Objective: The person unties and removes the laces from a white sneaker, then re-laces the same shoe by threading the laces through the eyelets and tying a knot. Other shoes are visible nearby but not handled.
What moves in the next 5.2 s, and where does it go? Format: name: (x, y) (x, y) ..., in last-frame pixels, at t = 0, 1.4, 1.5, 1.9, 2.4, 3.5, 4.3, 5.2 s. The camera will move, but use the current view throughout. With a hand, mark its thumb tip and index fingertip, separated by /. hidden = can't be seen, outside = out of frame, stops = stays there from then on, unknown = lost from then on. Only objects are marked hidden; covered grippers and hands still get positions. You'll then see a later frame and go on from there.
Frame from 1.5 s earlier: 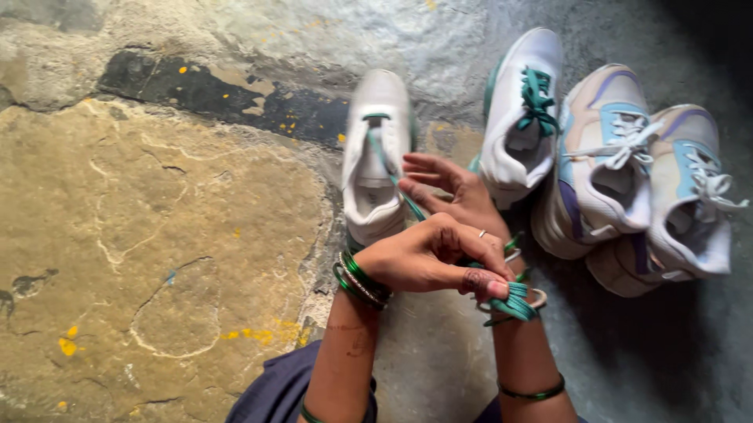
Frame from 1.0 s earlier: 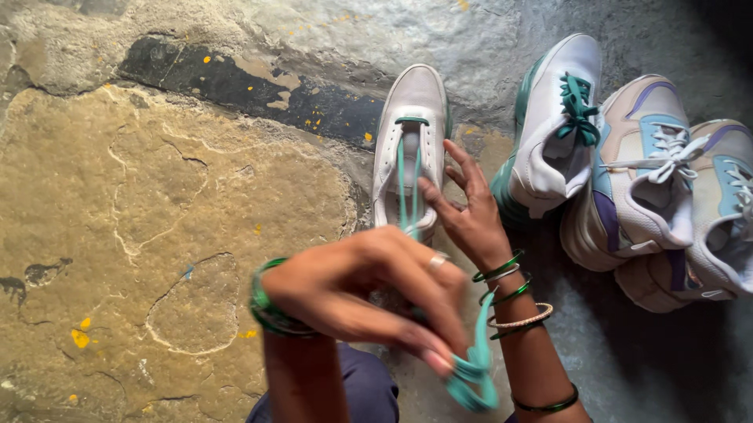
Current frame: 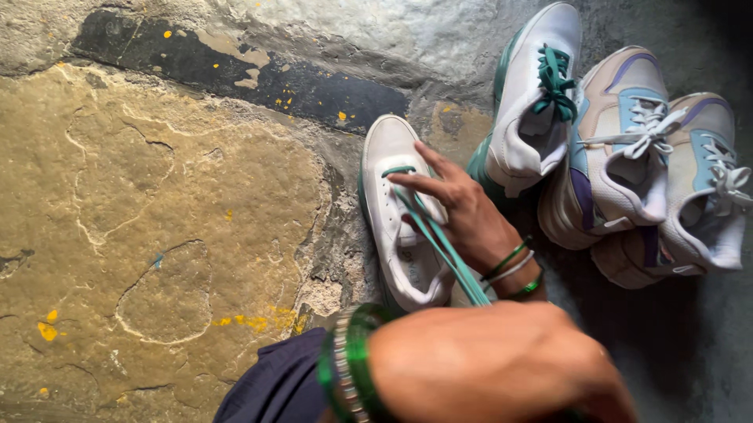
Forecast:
teal shoelace: (449, 253) (424, 211) (425, 211) (427, 225) (430, 253) (424, 202) (415, 219) (409, 200)
left hand: (576, 414)/outside (426, 193)/(430, 148) (430, 202)/(436, 153) (411, 192)/(437, 154) (405, 194)/(439, 161) (291, 130)/(300, 115) (362, 118)/(358, 107) (377, 145)/(406, 108)
right hand: (406, 213)/(393, 177) (423, 207)/(419, 190) (426, 213)/(424, 197) (425, 234)/(412, 213) (485, 343)/(457, 328) (580, 323)/(549, 295) (410, 186)/(402, 176) (423, 172)/(412, 159)

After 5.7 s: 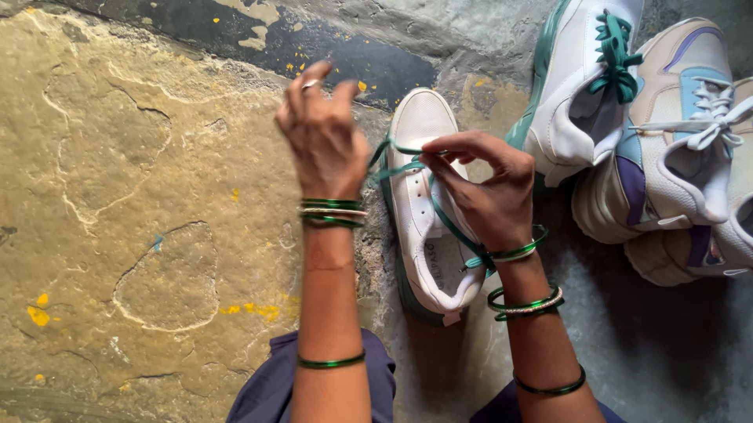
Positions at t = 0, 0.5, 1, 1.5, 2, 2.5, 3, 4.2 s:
teal shoelace: (426, 170) (442, 188) (439, 180) (436, 187) (432, 188) (437, 195) (443, 209) (430, 179)
left hand: (335, 106)/(349, 81) (455, 127)/(445, 134) (443, 144)/(435, 140) (434, 148)/(432, 138) (427, 135)/(430, 129) (433, 156)/(434, 147) (443, 171)/(437, 156) (426, 147)/(426, 122)
right hand: (426, 158)/(429, 143) (459, 145)/(459, 128) (458, 145)/(467, 128) (450, 145)/(463, 128) (432, 175)/(453, 134) (467, 168)/(464, 143) (465, 175)/(464, 146) (463, 166)/(465, 164)

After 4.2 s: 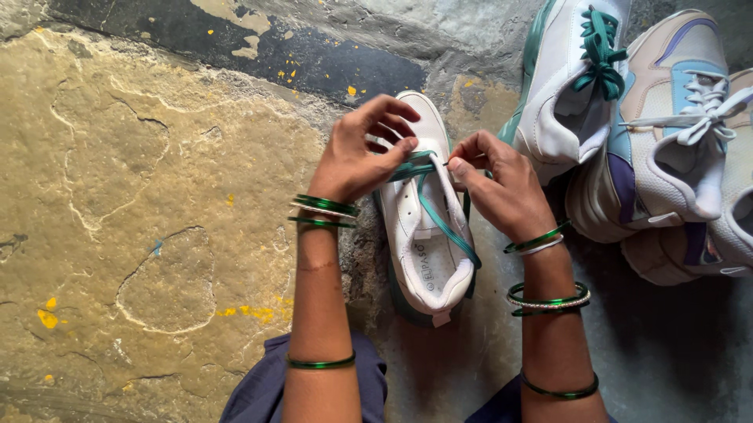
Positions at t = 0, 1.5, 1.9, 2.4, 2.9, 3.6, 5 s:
white sneaker with teal sole: (425, 209) (422, 209) (423, 207) (423, 209) (424, 205) (418, 195) (417, 191)
left hand: (415, 145)/(415, 119) (401, 128)/(402, 119) (395, 138)/(384, 125) (396, 139)/(384, 127) (394, 135)/(381, 120) (392, 133)/(379, 119) (397, 128)/(382, 116)
right hand: (454, 162)/(456, 160) (443, 167)/(448, 158) (467, 154)/(466, 158) (513, 156)/(516, 138) (442, 165)/(446, 155) (447, 162)/(455, 156) (445, 156)/(451, 151)

